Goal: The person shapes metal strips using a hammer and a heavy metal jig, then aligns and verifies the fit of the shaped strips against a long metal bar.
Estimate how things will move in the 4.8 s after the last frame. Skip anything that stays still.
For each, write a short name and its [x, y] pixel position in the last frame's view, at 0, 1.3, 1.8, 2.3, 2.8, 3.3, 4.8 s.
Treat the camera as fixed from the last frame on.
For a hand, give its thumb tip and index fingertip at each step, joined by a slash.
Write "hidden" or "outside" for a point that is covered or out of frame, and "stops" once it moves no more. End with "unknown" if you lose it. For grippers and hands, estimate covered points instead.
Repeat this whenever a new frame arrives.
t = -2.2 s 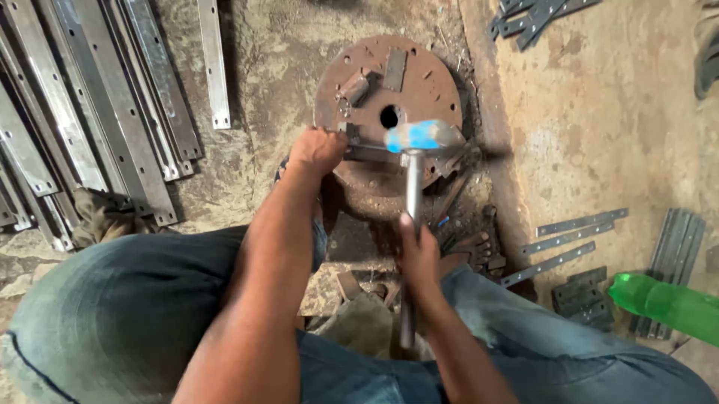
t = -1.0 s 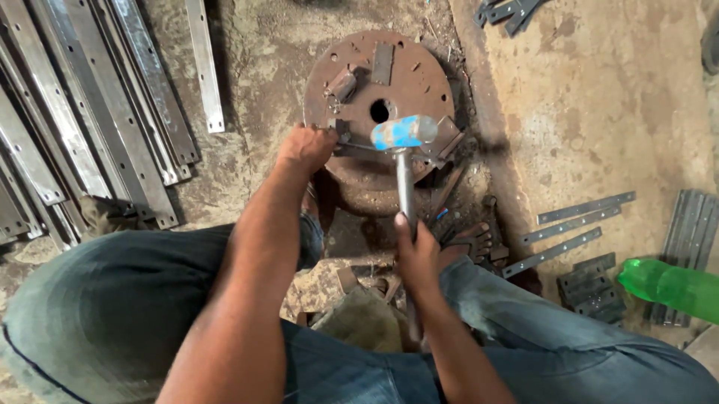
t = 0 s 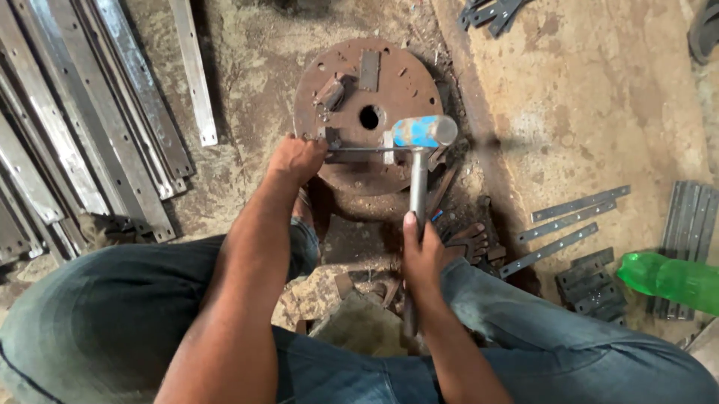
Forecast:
hammer with blue head and steel handle: [418, 191] [529, 177] [557, 193] stops
grey metal strip with holes: [368, 149] [384, 142] [502, 189] [583, 206] [557, 214] stops
long rusty metal bar: [430, 213] [430, 213] [430, 213] [430, 213] [434, 225] [545, 191] [551, 199]
left hand: [315, 151]/[316, 152] [358, 167]/[349, 171] [431, 222]/[415, 229] [396, 233]/[389, 227] [438, 213]/[435, 194] [537, 191]/[536, 167] [543, 203]/[540, 176]
right hand: [410, 219]/[406, 233] [496, 182]/[507, 178] [515, 173]/[501, 173] [588, 217]/[582, 198] [570, 208]/[560, 195] stops

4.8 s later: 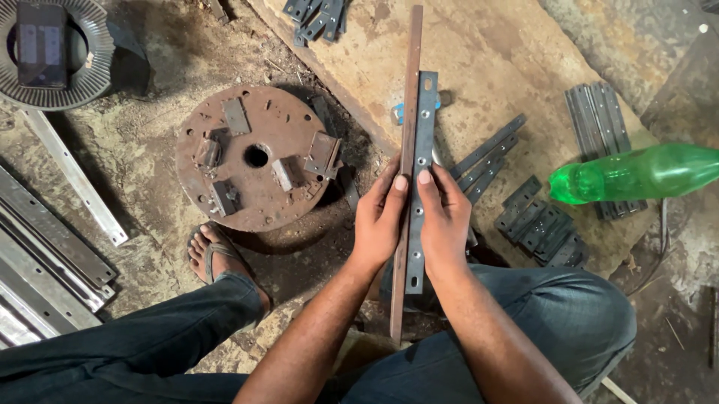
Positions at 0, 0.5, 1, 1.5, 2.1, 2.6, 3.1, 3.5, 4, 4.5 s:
grey metal strip with holes: [421, 183] [420, 179] [446, 175] [411, 187] [420, 182] [419, 181] [415, 183] [391, 185] [349, 186] [295, 184]
long rusty metal bar: [407, 175] [406, 171] [392, 172] [395, 171] [404, 173] [404, 172] [372, 221] [372, 240] stops
left hand: [402, 181]/[400, 156] [401, 181]/[399, 154] [387, 174]/[387, 150] [391, 175]/[390, 148] [399, 178]/[398, 153] [400, 178]/[399, 153] [376, 219]/[366, 198] [359, 219]/[357, 217] [336, 208]/[339, 212] [272, 214]/[262, 210]
right hand: [424, 176]/[418, 164] [419, 176]/[415, 163] [454, 172]/[444, 155] [411, 185]/[412, 164] [421, 180]/[422, 158] [420, 181]/[421, 159] [417, 182]/[418, 166] [393, 190]/[394, 176] [339, 190]/[343, 177] [288, 190]/[303, 183]

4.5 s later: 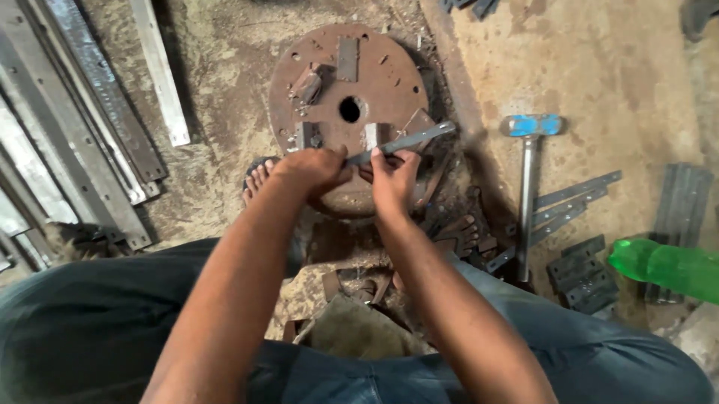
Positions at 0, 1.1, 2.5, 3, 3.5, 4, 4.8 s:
hammer with blue head and steel handle: [529, 187] [522, 183] [408, 194] [398, 195] [384, 193] [392, 195] [389, 199]
grey metal strip with holes: [385, 149] [334, 144] stops
left hand: [352, 169]/[337, 159] [275, 152]/[284, 145] [275, 152]/[285, 145] [279, 149]/[286, 144] [284, 148]/[288, 145] [283, 150]/[290, 143] [289, 149]/[293, 146]
right hand: [377, 152]/[390, 151] [512, 178]/[528, 177] [400, 202]/[396, 217] [387, 198]/[394, 206] [381, 192]/[393, 204] [386, 199]/[387, 214] [383, 198]/[386, 211]

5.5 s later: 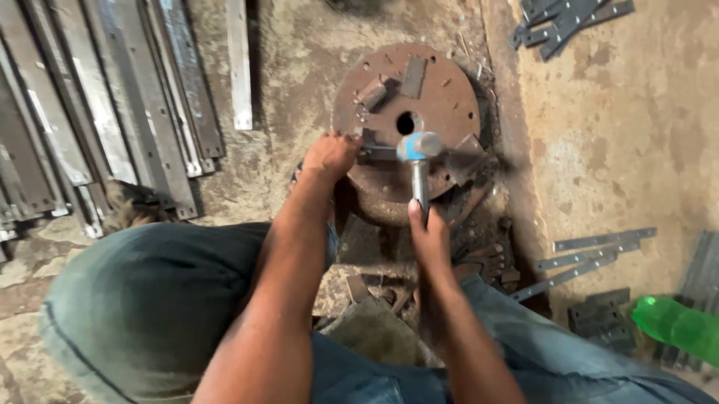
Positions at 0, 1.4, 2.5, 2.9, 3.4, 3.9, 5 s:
hammer with blue head and steel handle: [421, 202] [445, 210] [449, 249] [445, 248] [431, 268] [467, 257] [557, 194]
grey metal strip with holes: [390, 149] [396, 154] [550, 128] [588, 135] [657, 181] [540, 168] [524, 170]
left hand: [353, 150]/[357, 145] [348, 150]/[352, 147] [524, 154]/[551, 156] [561, 152]/[589, 162] [635, 189]/[656, 205] [530, 186]/[523, 174] [498, 192]/[488, 203]
right hand: [415, 206]/[420, 219] [439, 211]/[439, 223] [464, 226]/[454, 232] [455, 227]/[444, 235] [449, 222]/[443, 233] [470, 239]/[460, 250] [560, 182]/[546, 197]

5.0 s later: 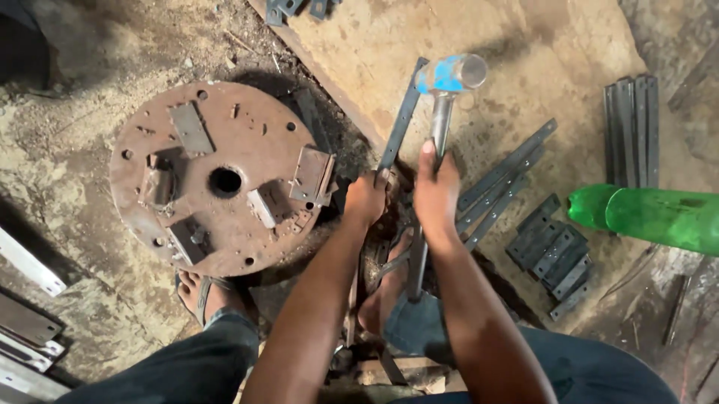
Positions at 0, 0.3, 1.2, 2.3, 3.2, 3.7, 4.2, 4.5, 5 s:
hammer with blue head and steel handle: [434, 155] [446, 180] [444, 247] [428, 210] [448, 178] [492, 188] stops
grey metal strip with holes: [399, 129] [400, 132] [412, 158] [410, 110] [400, 163] [401, 164] [396, 169] [403, 154] [520, 230]
left hand: [385, 172]/[385, 187] [383, 178]/[378, 183] [399, 189]/[417, 199] [394, 170]/[391, 183] [383, 215]/[385, 228] [384, 220]/[385, 234] [393, 228]/[399, 241] [366, 223]/[359, 225] [335, 227]/[329, 223]
right hand: [426, 145]/[428, 160] [438, 165]/[440, 173] [441, 208]/[422, 226] [417, 200]/[418, 208] [430, 154]/[429, 164] [475, 156]/[487, 159] [403, 159]/[406, 161] [403, 148]/[402, 147] [526, 230]/[520, 212]

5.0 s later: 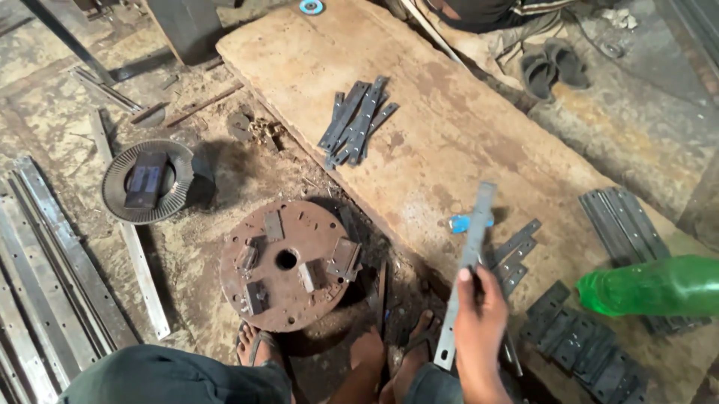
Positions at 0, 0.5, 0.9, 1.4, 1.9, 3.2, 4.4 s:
grey metal strip with holes: [466, 275] [441, 255] [420, 274] [416, 279] [419, 277] [417, 275] [412, 275]
long rusty metal bar: [380, 331] [394, 284] [385, 266] [394, 265] [398, 262] [386, 259] [389, 262]
left hand: [377, 332]/[373, 330] [396, 286]/[390, 259] [388, 258]/[387, 231] [397, 260]/[398, 234] [401, 265]/[401, 237] [389, 263]/[391, 234] [394, 264]/[394, 235]
right hand: [465, 271]/[468, 265] [442, 253]/[442, 244] [422, 274]/[419, 263] [419, 280]/[416, 268] [420, 277]/[419, 267] [413, 280]/[428, 252] [414, 282]/[421, 257]

